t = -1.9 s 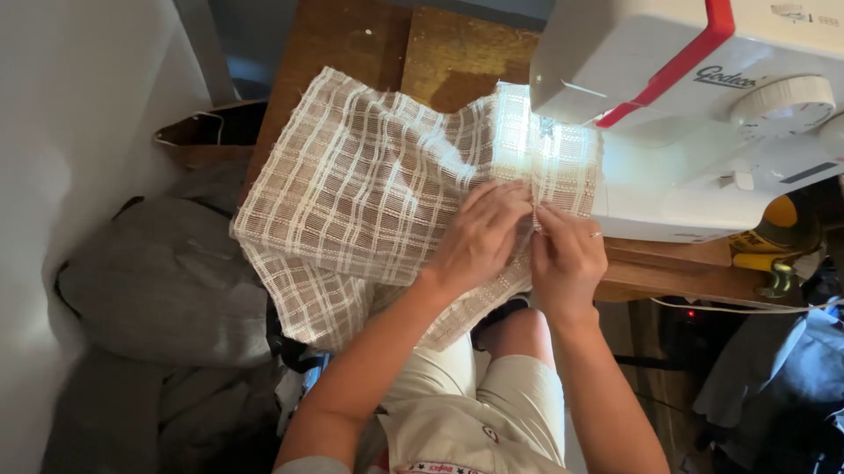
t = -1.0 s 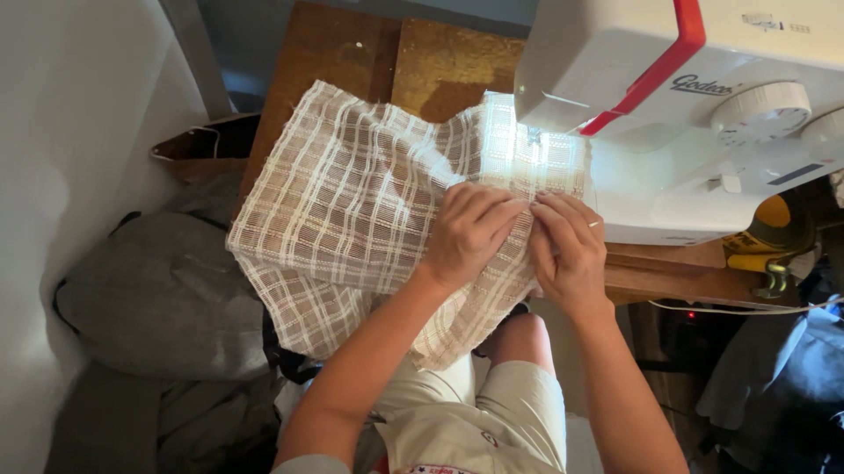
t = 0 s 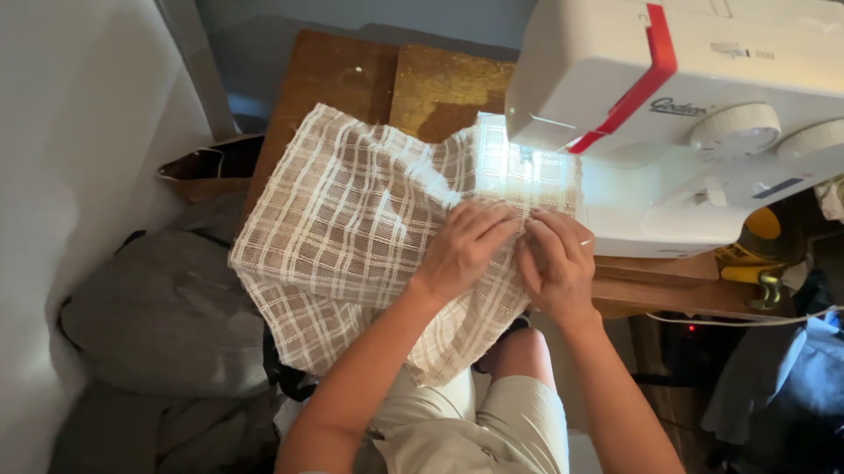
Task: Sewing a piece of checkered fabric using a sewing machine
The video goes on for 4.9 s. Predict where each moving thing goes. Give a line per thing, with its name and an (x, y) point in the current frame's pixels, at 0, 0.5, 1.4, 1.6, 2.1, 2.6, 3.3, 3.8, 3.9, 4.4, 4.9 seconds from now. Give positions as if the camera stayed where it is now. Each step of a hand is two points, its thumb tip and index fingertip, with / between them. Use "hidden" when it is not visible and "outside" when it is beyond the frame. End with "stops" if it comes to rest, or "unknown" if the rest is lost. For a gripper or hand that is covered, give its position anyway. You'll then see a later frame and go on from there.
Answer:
brown and white checkered fabric: (396, 240) (401, 241) (399, 245) (399, 245) (398, 251) (397, 245) (401, 235) (400, 231) (400, 229) (400, 226) (397, 223)
left hand: (508, 228)/(524, 220) (506, 213)/(513, 200) (503, 221)/(500, 179) (504, 220)/(507, 187) (512, 177)/(507, 158) (503, 196)/(500, 181) (512, 188)/(494, 208) (510, 191)/(491, 207) (508, 188)/(488, 203) (505, 186)/(486, 200) (498, 187)/(487, 189)
right hand: (522, 237)/(527, 223) (522, 240)/(530, 223) (522, 225)/(520, 209) (521, 224)/(522, 210) (523, 220)/(521, 213) (531, 200)/(543, 200) (527, 201)/(539, 196) (530, 196)/(540, 166) (529, 194)/(540, 165) (530, 187)/(541, 160) (536, 186)/(540, 167)

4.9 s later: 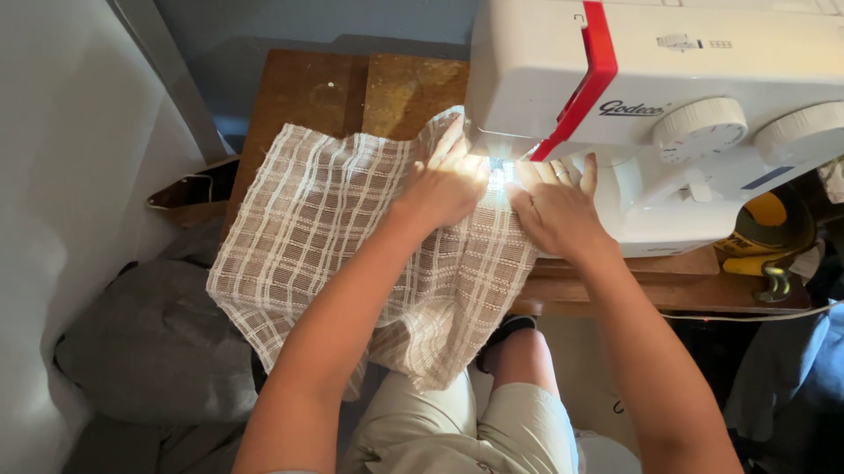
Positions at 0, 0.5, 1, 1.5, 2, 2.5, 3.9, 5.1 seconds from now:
brown and white checkered fabric: (377, 240) (375, 237) (377, 237) (378, 235) (380, 227) (380, 222) (382, 249) (385, 251)
left hand: (479, 195)/(470, 197) (500, 202)/(473, 223) (498, 199)/(468, 221) (520, 207)/(468, 220) (521, 213)/(465, 221) (503, 199)/(476, 183) (470, 302)/(462, 288) (505, 273)/(495, 285)
right hand: (514, 193)/(521, 171) (507, 219)/(519, 180) (506, 217)/(520, 178) (512, 210)/(522, 175) (513, 202)/(521, 167) (521, 195)/(524, 169) (528, 283)/(525, 279) (534, 255)/(536, 254)

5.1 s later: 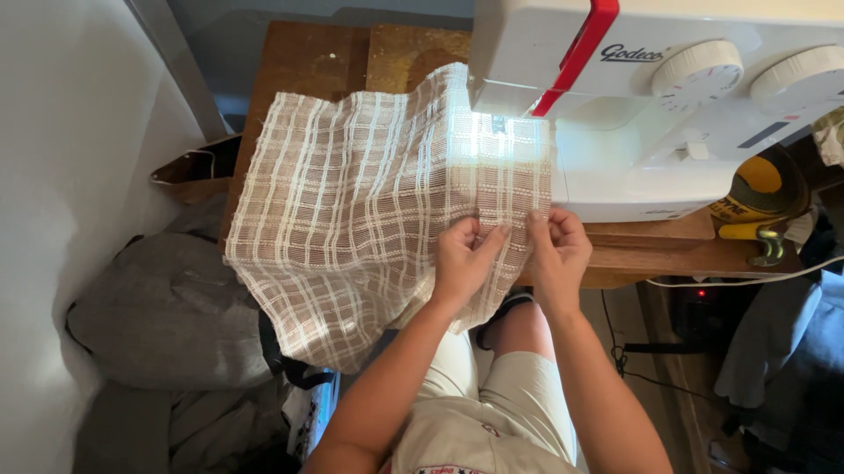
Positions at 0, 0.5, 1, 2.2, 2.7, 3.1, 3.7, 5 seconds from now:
brown and white checkered fabric: (388, 211) (387, 210) (385, 208) (378, 207) (376, 206) (375, 203) (378, 196) (393, 213)
left hand: (506, 231)/(496, 243) (499, 234)/(486, 243) (481, 191)/(478, 172) (488, 186)/(476, 161) (487, 177)/(473, 152) (489, 166)/(474, 142) (497, 146)/(486, 114) (288, 272)/(215, 264)
right hand: (534, 211)/(535, 211) (524, 202)/(538, 198) (506, 200)/(508, 186) (503, 185)/(516, 148) (503, 171)/(516, 136) (508, 162)/(522, 140) (520, 154)/(518, 136) (498, 250)/(493, 236)

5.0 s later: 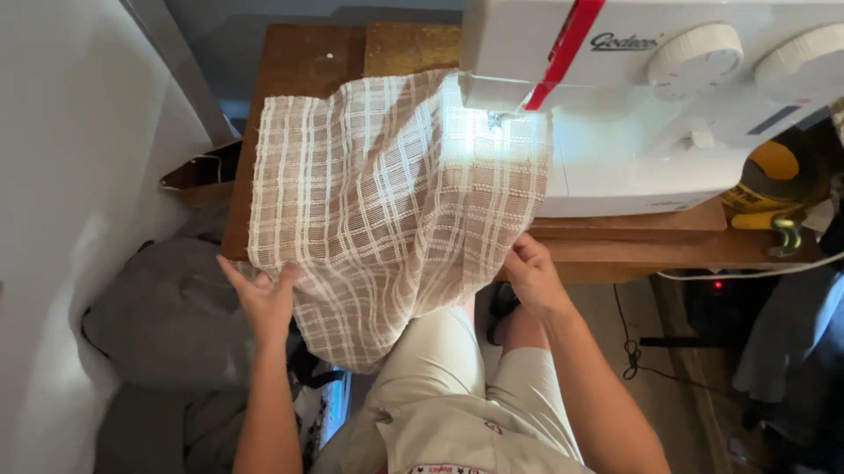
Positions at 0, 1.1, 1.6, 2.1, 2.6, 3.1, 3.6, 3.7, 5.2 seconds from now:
brown and white checkered fabric: (393, 211) (379, 227) (396, 245) (399, 255) (411, 224) (410, 217) (461, 265) (458, 266) (495, 296)
left hand: (292, 271)/(221, 265) (271, 199)/(239, 172) (176, 216)/(179, 224) (234, 232)/(235, 227) (484, 327)/(472, 305) (465, 286)/(471, 294) (423, 350)/(382, 302) (406, 347)/(365, 306) (307, 329)/(287, 305)
right hand: (499, 245)/(494, 231) (399, 351)/(387, 346) (556, 354)/(558, 333) (500, 371)/(489, 353) (474, 365)/(462, 341) (437, 344)/(435, 331) (651, 337)/(618, 290) (675, 332)/(643, 282) unknown

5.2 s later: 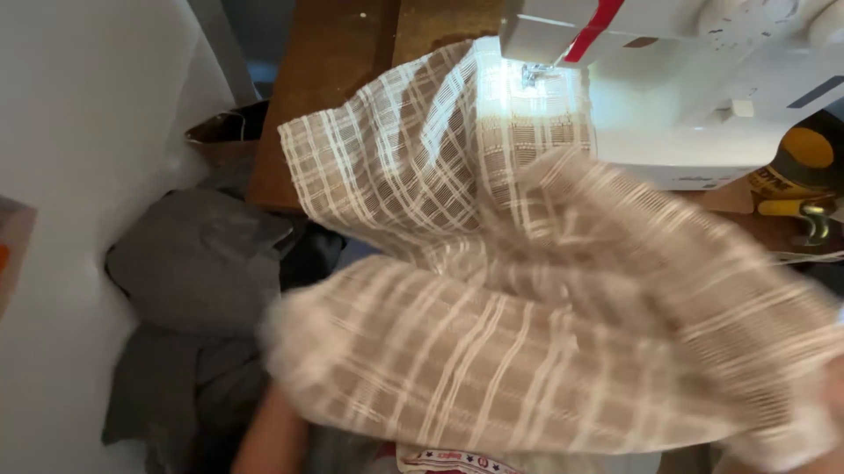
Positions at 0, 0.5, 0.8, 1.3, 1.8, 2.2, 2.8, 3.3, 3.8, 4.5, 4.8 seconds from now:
brown and white checkered fabric: (508, 270) (463, 240) (449, 233) (437, 216) (440, 216) (432, 206) (427, 215) stops
left hand: (321, 288)/(302, 264) (357, 245)/(352, 253) (268, 187)/(272, 187) (324, 110)/(286, 99) (353, 124)/(347, 75) (511, 223)/(497, 196) (594, 236)/(583, 188) (518, 224)/(518, 205) (555, 218)/(554, 183) (514, 216)/(512, 191) (518, 213)/(504, 184)

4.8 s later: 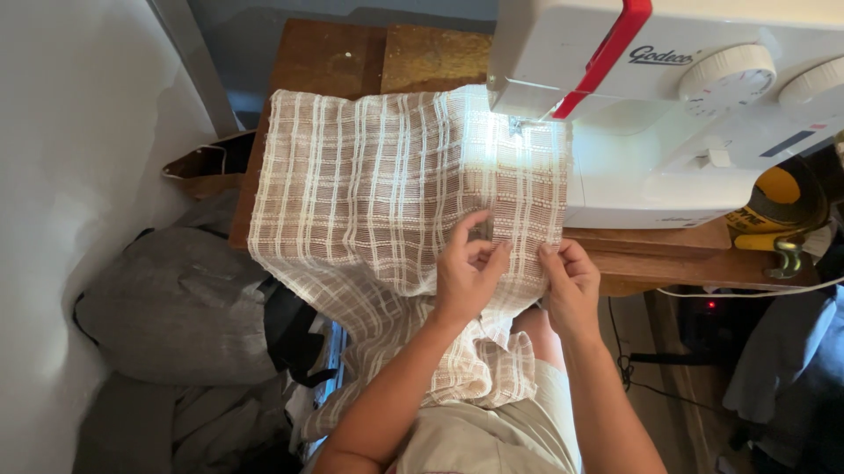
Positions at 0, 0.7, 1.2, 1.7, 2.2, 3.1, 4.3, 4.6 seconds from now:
left hand: (508, 246)/(494, 218) (561, 262)/(552, 226) (494, 228)/(488, 220) (514, 207)/(517, 184) (511, 205)/(511, 172) (505, 186)/(499, 173) (500, 162)/(481, 171) (498, 162)/(473, 172)
right hand: (545, 244)/(541, 244) (554, 248)/(547, 249) (549, 245)/(542, 246) (534, 250)/(530, 250) (532, 181)/(536, 148) (521, 180)/(531, 156) (536, 155)/(539, 142) (537, 148)/(535, 144)

